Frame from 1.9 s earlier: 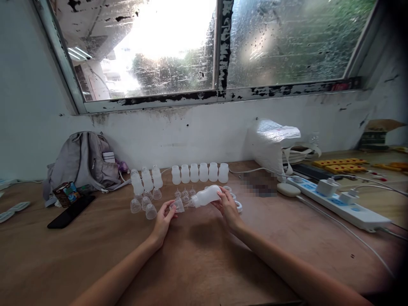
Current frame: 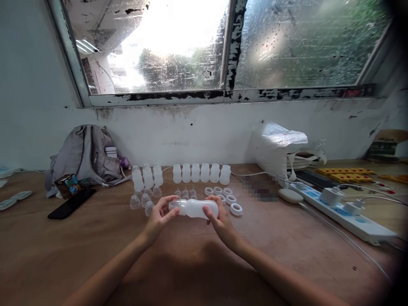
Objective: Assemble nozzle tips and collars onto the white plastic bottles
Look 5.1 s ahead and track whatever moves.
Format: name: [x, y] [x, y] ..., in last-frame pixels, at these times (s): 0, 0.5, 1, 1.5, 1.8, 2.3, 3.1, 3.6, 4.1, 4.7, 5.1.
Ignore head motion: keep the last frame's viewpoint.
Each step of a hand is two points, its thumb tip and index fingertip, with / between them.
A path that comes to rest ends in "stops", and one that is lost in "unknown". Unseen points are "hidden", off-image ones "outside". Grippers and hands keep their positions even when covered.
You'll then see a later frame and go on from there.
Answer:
white plastic bottle with nipple and collar: [200, 208] [170, 178] [169, 173] stops
clear dome cap: [178, 207] [166, 163] stops
white collar ring: [221, 199] [221, 199] [221, 199] [221, 199] [221, 199] [220, 197] [204, 197] [197, 205] [190, 217] [194, 217] [199, 218]
clear silicone nipple tip: hidden [180, 197] [180, 197] [180, 197] hidden hidden hidden [193, 220] [190, 219] [191, 220] [197, 220]
left hand: [178, 208]/[177, 198] [171, 165]/[168, 160] [173, 164]/[170, 160] [174, 162]/[171, 157] [186, 200]/[186, 193] [184, 209]/[189, 199] [194, 229]/[197, 220] [192, 229]/[193, 226] [190, 218]/[192, 213] [192, 209]/[192, 214] [195, 211]/[199, 210]
right hand: [204, 207]/[205, 203] [199, 218]/[198, 207] [199, 221]/[197, 207] [198, 224]/[196, 209] [198, 222]/[195, 210] [210, 205]/[209, 198] [207, 203]/[206, 196] [201, 212]/[200, 202] [194, 226]/[191, 210] [195, 222]/[193, 215] [201, 216]/[199, 215]

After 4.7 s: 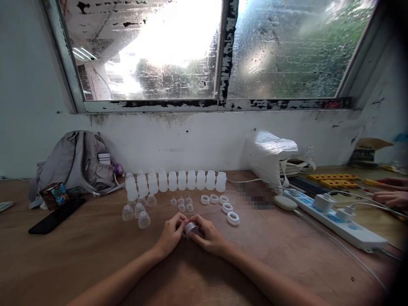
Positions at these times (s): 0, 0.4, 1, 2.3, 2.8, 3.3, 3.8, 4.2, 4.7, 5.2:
white plastic bottle: [173, 181] [173, 181] [173, 181] [173, 181] [173, 181] [173, 181] [174, 181] [185, 204] [187, 228] [183, 234]
white collar ring: [191, 229] [196, 229] [197, 226] [195, 220] [192, 223] [197, 216] [198, 216] [202, 209] [200, 213] [193, 220]
clear silicone nipple tip: [187, 232] [194, 232] [194, 228] [193, 223] [188, 222] [193, 215] [194, 214] [199, 212] [200, 211] [197, 217]
left hand: [188, 220]/[189, 226] [191, 222]/[195, 220] [192, 241]/[197, 219] [193, 233]/[196, 213] [188, 221]/[188, 217] [177, 188]/[178, 183] [176, 181]/[177, 180] [181, 201]/[185, 199] [186, 222]/[191, 218] [183, 218]/[189, 228]
right hand: [191, 234]/[189, 226] [198, 227]/[196, 226] [199, 225]/[199, 221] [195, 227]/[195, 212] [192, 231]/[190, 216] [197, 223]/[196, 210] [198, 223]/[197, 210] [202, 214]/[204, 203] [200, 217]/[198, 213] [196, 227]/[190, 212]

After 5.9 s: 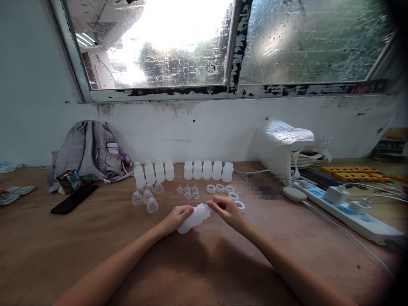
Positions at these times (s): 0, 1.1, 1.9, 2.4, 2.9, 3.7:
white plastic bottle: [192, 220] [194, 220] [204, 227] [203, 211] [205, 208] [206, 201]
white collar ring: [203, 211] [203, 208] [206, 205] [202, 198] [204, 196] [190, 198]
clear silicone nipple tip: [208, 208] [207, 205] [208, 198] [202, 195] [204, 191] [185, 197]
clear dome cap: [152, 205] [152, 205] [152, 205] [152, 205] [158, 205] [178, 200]
left hand: [193, 207]/[198, 216] [192, 208]/[202, 213] [209, 217]/[214, 223] [193, 223]/[194, 209] [161, 199]/[157, 199] [176, 204]/[172, 198]
right hand: [209, 202]/[217, 213] [209, 214]/[201, 197] [204, 207]/[191, 204] [192, 205]/[191, 200] [201, 222]/[202, 199] [209, 209]/[205, 196]

